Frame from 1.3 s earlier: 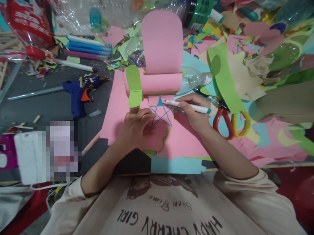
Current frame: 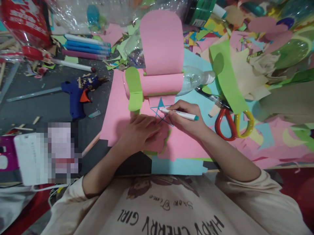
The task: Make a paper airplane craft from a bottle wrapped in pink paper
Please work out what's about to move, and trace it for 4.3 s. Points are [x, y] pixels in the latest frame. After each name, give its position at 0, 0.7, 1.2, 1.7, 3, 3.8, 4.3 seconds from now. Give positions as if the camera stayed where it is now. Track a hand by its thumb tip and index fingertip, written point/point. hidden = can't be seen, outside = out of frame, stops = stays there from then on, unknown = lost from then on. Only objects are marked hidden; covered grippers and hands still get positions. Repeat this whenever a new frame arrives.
white marker with teal end: [179, 114] [180, 113] [171, 114] [170, 114] [173, 113] stops
right hand: [167, 112]/[168, 116] [167, 112]/[167, 112] [161, 116]/[157, 113] [160, 117]/[155, 113] [163, 114]/[159, 112] [164, 114]/[160, 112] [165, 113]/[161, 112]

